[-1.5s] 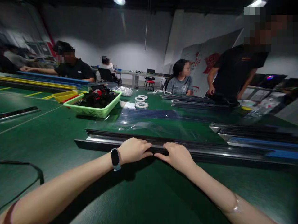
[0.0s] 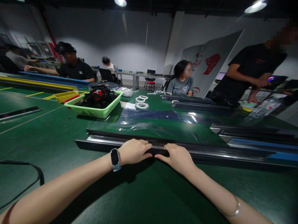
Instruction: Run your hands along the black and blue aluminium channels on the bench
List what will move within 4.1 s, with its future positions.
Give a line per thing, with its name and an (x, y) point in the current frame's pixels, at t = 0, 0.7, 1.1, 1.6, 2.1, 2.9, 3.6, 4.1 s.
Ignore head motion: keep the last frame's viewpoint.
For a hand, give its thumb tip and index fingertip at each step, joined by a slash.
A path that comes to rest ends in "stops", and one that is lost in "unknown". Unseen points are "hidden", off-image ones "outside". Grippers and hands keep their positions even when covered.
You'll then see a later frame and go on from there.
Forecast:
right hand: (158, 155)/(166, 152) (158, 155)/(162, 148) (158, 155)/(162, 148) (158, 155)/(162, 149) (158, 155)/(163, 151) stops

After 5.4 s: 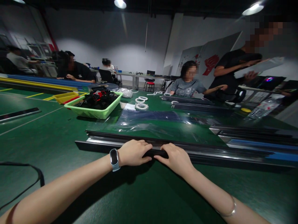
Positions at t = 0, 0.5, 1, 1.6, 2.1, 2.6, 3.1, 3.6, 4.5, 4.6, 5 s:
long black aluminium channel: (183, 152) (184, 152) (183, 152) (177, 154) (174, 153) stops

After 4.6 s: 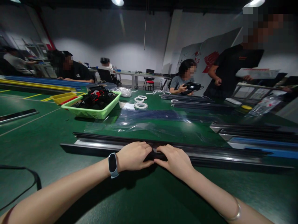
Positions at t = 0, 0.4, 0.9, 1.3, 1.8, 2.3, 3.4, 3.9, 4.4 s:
right hand: (157, 159)/(158, 152) (157, 161)/(158, 150) (158, 161)/(156, 148) (157, 160)/(156, 148) (158, 156)/(157, 145) (158, 157)/(157, 150) (158, 162)/(160, 157) (157, 162)/(160, 156) (157, 161)/(159, 155)

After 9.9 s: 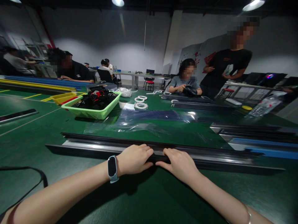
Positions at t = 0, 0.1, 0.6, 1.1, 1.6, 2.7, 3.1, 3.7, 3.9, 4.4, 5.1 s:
long black aluminium channel: (163, 153) (163, 153) (163, 153) (163, 153) (162, 153) (163, 154) (163, 153) (161, 153) (160, 153) (158, 153) (151, 151)
left hand: (153, 164)/(152, 158) (153, 164)/(151, 157) (153, 163)/(151, 158) (154, 162)/(151, 157) (154, 163)/(151, 157) (156, 163)/(156, 154) (156, 163)/(155, 155) (156, 163)/(153, 154) (154, 162)/(152, 154) (159, 161)/(153, 156) (158, 159)/(149, 155)

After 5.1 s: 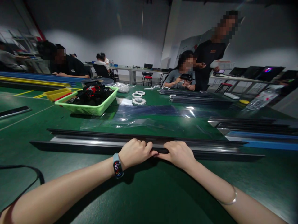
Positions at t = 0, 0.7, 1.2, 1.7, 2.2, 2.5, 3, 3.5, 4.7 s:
right hand: (158, 155)/(166, 151) (158, 153)/(166, 150) (159, 154)/(161, 146) stops

